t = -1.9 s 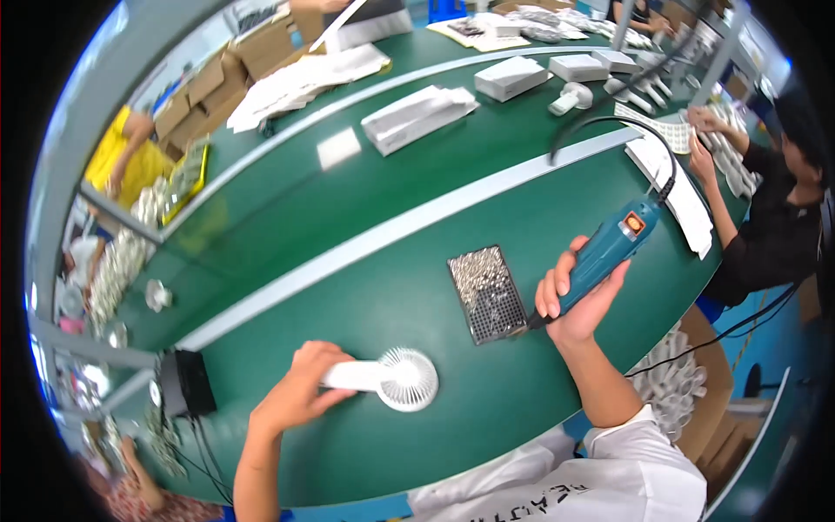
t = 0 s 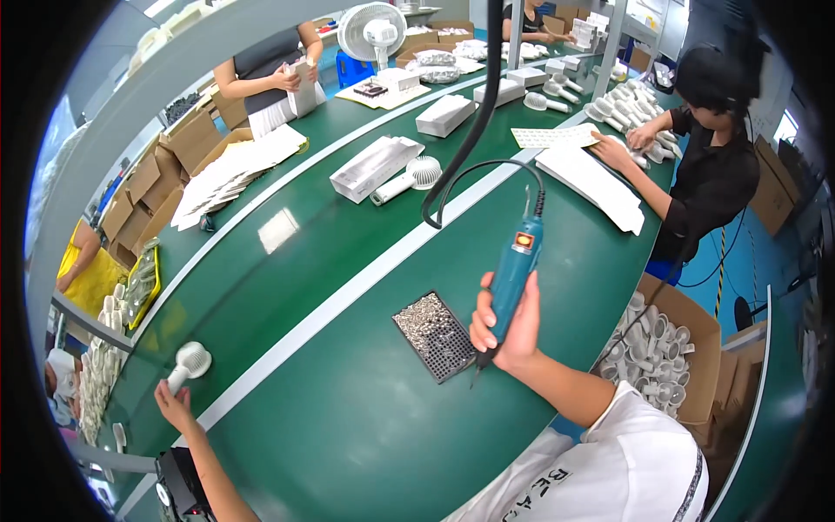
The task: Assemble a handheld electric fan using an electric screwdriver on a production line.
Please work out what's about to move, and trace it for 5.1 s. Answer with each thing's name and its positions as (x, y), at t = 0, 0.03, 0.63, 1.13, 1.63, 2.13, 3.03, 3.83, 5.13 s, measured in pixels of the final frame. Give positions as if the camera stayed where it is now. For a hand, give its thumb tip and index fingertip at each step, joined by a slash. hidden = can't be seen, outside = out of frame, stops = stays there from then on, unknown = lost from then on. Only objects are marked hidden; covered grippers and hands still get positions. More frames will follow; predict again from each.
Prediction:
teal electric screwdriver: (511, 284) (512, 285) (516, 258) (491, 255) (483, 291) (440, 321) (458, 291) (491, 291) (475, 300)
white handheld fan: (187, 365) (192, 368) (346, 430) (430, 424) (425, 430) (433, 428) (439, 428) stops
left hand: (159, 384)/(160, 381) (163, 384)/(164, 382) (303, 393)/(299, 364) (412, 394)/(402, 370) (441, 404)/(428, 392) (427, 395)/(417, 386) (424, 390)/(413, 382) (444, 401)/(428, 381) (439, 405)/(427, 401)
right hand: (539, 271)/(484, 284) (538, 272)/(484, 285) (555, 258)/(483, 247) (530, 254)/(456, 247) (532, 255)/(445, 262) (496, 320)/(384, 315) (517, 297)/(411, 286) (548, 275)/(449, 272) (523, 278)/(434, 285)

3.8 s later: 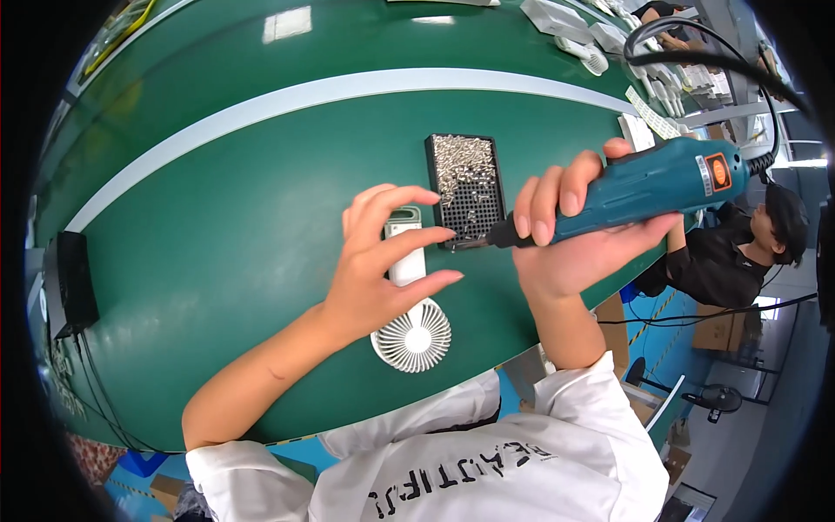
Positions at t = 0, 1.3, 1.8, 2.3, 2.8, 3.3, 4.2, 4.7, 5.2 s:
teal electric screwdriver: (626, 191) (594, 184) (511, 129) (637, 178) (603, 194) (605, 194) (628, 175) (620, 197) (602, 208)
white handheld fan: (410, 300) (410, 300) (404, 302) (403, 302) (449, 34) (566, 40) stops
left hand: (440, 271)/(443, 237) (432, 273)/(423, 261) (405, 249)/(396, 225) (421, 254)/(398, 189) (377, 7)/(369, 20) (397, 72)/(392, 63) unknown
right hand: (679, 222)/(610, 137) (646, 204)/(568, 134) (563, 192)/(421, 117) (676, 204)/(607, 130) (624, 205)/(581, 172) (629, 201)/(589, 167) (642, 196)/(599, 173) (638, 204)/(599, 183) (623, 204)/(584, 194)

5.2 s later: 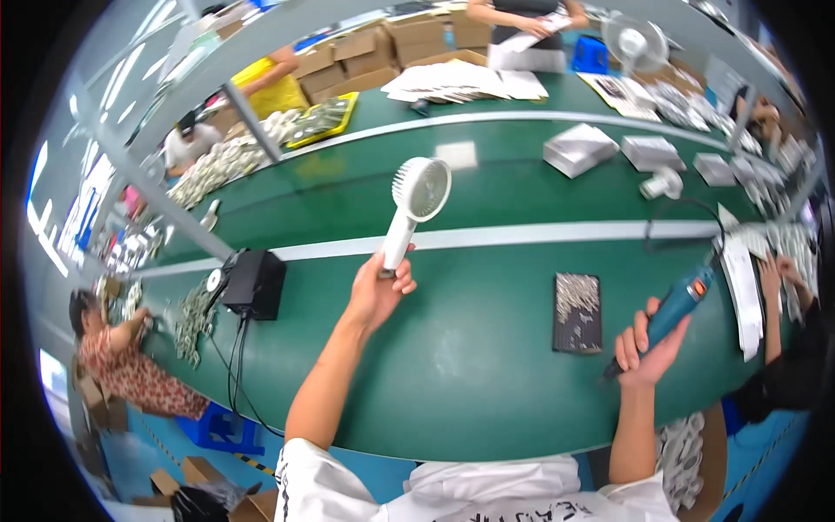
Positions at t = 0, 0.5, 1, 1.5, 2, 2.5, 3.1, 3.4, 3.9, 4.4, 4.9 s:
teal electric screwdriver: (668, 317) (678, 317) (656, 278) (643, 280) (641, 276) (644, 271) (620, 249) (653, 266) (660, 278) (654, 275) (648, 274)
white handheld fan: (412, 209) (486, 375) (537, 352) stops
left hand: (388, 255)/(410, 249) (457, 349)/(478, 332) (526, 324)/(539, 307) (540, 340)/(543, 323) (544, 346)/(545, 336) (547, 337)/(548, 325) (548, 324)/(546, 309) (547, 325)/(542, 312) (553, 335)/(548, 323) (555, 342)/(553, 331) (552, 347)/(546, 338)
right hand: (687, 312)/(652, 308) (701, 318)/(670, 293) (685, 297)/(633, 254) (689, 284)/(632, 241) (684, 278)/(628, 239) (684, 274)/(631, 237) (644, 276)/(579, 243) (684, 285)/(629, 240) (695, 293)/(639, 248) (689, 287)/(633, 248) (685, 283)/(627, 249)

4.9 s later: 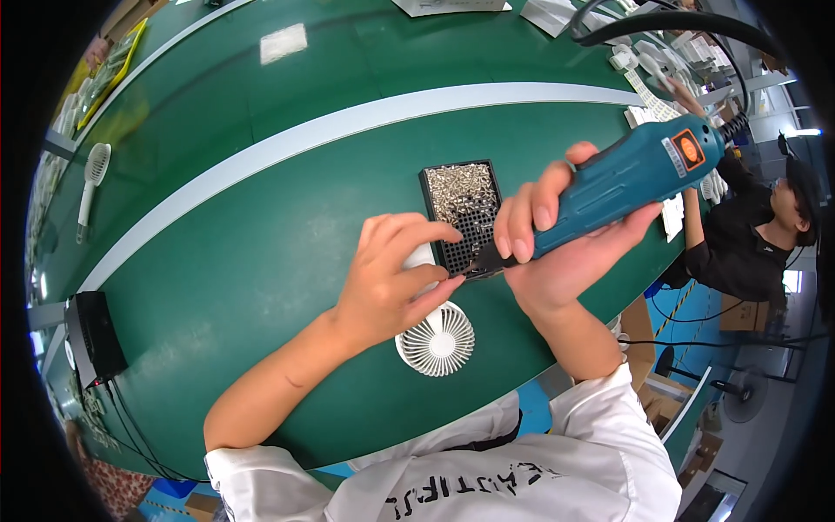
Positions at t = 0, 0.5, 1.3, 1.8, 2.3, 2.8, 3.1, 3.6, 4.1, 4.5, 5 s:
teal electric screwdriver: (611, 187) (580, 147) (665, 202) (630, 230) (612, 229) (628, 217) (603, 202) (638, 212) (597, 219) (589, 221) (557, 199)
white handheld fan: (429, 308) (435, 307) (436, 324) (499, 53) (533, 33) stops
white handheld fan: (93, 183) (93, 183) (93, 183) (93, 183) (118, 138) (315, 306) (405, 340) (404, 335) stops
left hand: (450, 284)/(439, 275) (426, 252)/(416, 232) (379, 311)/(412, 283) (427, 84)/(430, 54) (155, 134)/(116, 134) (239, 283)/(271, 257) (374, 301)/(403, 296) (423, 297)/(420, 266) (424, 314)/(426, 303) (415, 309)/(416, 298) (411, 290)/(402, 262)
right hand: (666, 207)/(575, 143) (632, 204)/(479, 114) (706, 233)/(640, 157) (654, 243)/(614, 203) (645, 227)/(604, 198) (666, 233)/(615, 183) (641, 233)/(568, 154) (687, 246)/(612, 154) (660, 238)/(558, 168) (653, 246)/(551, 168) (604, 257)/(446, 156)

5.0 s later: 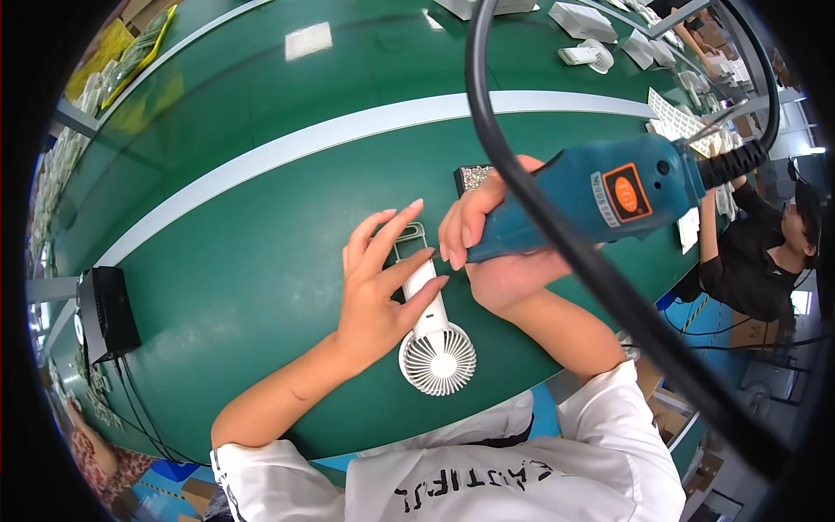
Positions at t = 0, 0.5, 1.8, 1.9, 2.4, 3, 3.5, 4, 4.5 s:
teal electric screwdriver: (581, 202) (643, 194) (592, 222) (593, 224) (596, 236) (600, 232) (536, 197) (440, 181) (632, 203)
white handheld fan: (431, 325) (427, 326) (432, 328) (432, 328) (432, 328) (432, 328) (430, 331) (429, 336) (438, 353)
left hand: (436, 284)/(429, 257) (431, 279)/(415, 259) (444, 326)/(430, 320) (444, 325)/(430, 319) (441, 317)/(432, 312) (431, 308)/(430, 298) (419, 288)/(409, 259) (420, 286)/(405, 262) (449, 273)/(412, 207)
right hand: (620, 256)/(481, 158) (677, 242)/(588, 138) (656, 235)/(545, 178) (655, 233)/(546, 177) (661, 264)/(534, 205) (654, 264)/(514, 187) (591, 263)/(428, 175) (490, 251)/(372, 196) (668, 218)/(598, 168)

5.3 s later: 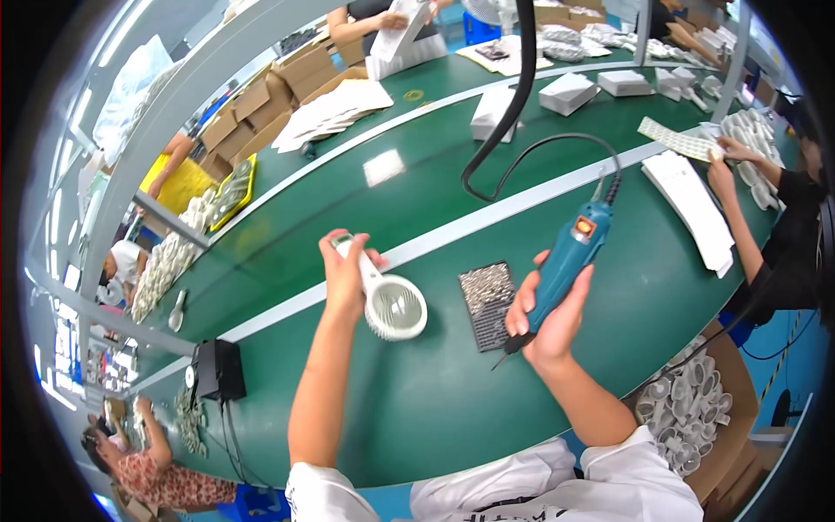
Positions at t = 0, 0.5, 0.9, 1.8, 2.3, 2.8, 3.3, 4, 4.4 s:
teal electric screwdriver: (564, 271) (588, 267) (521, 295) (475, 322) (473, 324) (466, 329) (469, 324) (452, 332) (437, 336)
white handheld fan: (384, 292) (465, 164) (336, 234) stops
left hand: (362, 237)/(347, 232) (465, 175)/(454, 177) (378, 281)/(354, 260) (381, 279)/(360, 264) (380, 271)/(359, 260) (374, 273)/(360, 264) (373, 273)/(360, 264) (371, 279)/(360, 261) (358, 285)/(349, 270)
right hand: (595, 266)/(539, 261) (613, 262)/(565, 251) (537, 278)/(493, 295) (485, 293)/(454, 327) (481, 292)/(453, 327) (473, 295)/(447, 329) (477, 297)/(451, 328) (461, 310)/(439, 344) (445, 316)/(418, 348)

